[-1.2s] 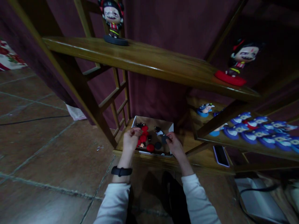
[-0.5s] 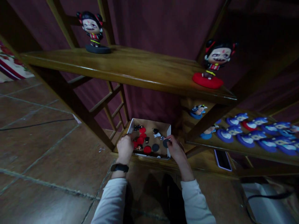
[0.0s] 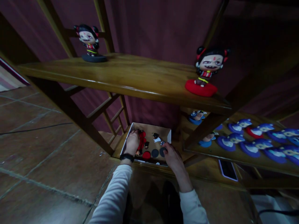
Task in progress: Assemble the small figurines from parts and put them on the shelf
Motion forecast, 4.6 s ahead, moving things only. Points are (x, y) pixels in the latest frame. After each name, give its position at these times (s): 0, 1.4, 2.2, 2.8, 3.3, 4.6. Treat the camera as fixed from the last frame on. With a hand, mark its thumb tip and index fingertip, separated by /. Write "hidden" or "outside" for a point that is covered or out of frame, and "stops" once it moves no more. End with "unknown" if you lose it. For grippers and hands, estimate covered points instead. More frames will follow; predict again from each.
small black-haired figurine: (138, 132) (151, 138) (154, 143) (159, 140) (159, 141) (154, 145)
dark gray round base: (163, 151) (161, 145) (155, 151) (151, 145) (154, 148) (152, 152)
left hand: (138, 137)/(139, 132) (150, 141)/(151, 140) (153, 145)/(154, 142) (152, 147)/(149, 140) (153, 147)/(152, 143) (149, 147)/(148, 145)
right hand: (165, 152)/(162, 148) (163, 146)/(162, 139) (155, 146)/(153, 144) (158, 144)/(159, 141) (158, 144)/(159, 140) (153, 148)/(153, 144)

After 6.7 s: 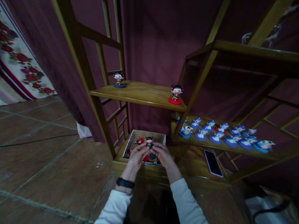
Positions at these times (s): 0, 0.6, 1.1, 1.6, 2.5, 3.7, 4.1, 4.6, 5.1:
small black-haired figurine: (149, 141) (148, 155) (148, 180) (151, 184) (154, 186) (158, 188) (155, 186) (153, 188) (152, 188)
dark gray round base: (150, 147) (148, 162) (148, 188) (150, 192) (151, 194) (156, 196) (155, 194) (153, 195) (151, 195)
left hand: (149, 148)/(147, 144) (149, 165)/(145, 155) (151, 194)/(148, 178) (154, 200)/(151, 187) (154, 198)/(154, 187) (155, 204)/(154, 193) (152, 199)/(153, 191) (151, 192)/(151, 191) unknown
right hand: (154, 147)/(154, 144) (156, 162)/(154, 158) (155, 189)/(154, 183) (154, 196)/(155, 187) (158, 192)/(158, 187) (161, 192)/(159, 185) (159, 194)/(158, 187) (155, 194)/(157, 187) (155, 195)/(155, 187)

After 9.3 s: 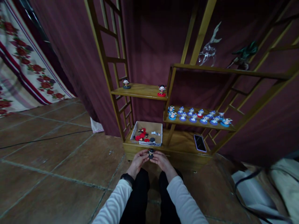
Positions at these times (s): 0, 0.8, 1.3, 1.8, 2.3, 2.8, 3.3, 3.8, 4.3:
small black-haired figurine: (151, 152) (149, 153) (147, 150) (149, 149) (142, 132) (151, 153) (155, 154) stops
dark gray round base: (151, 157) (149, 158) (148, 155) (150, 155) (143, 138) (150, 158) (154, 158) stops
left hand: (149, 155)/(148, 151) (153, 159)/(151, 156) (151, 157)/(149, 155) (153, 156)/(151, 152) (147, 139)/(145, 135) (154, 158)/(151, 154) (156, 161)/(153, 155) (156, 161)/(153, 157) (155, 157)/(155, 154)

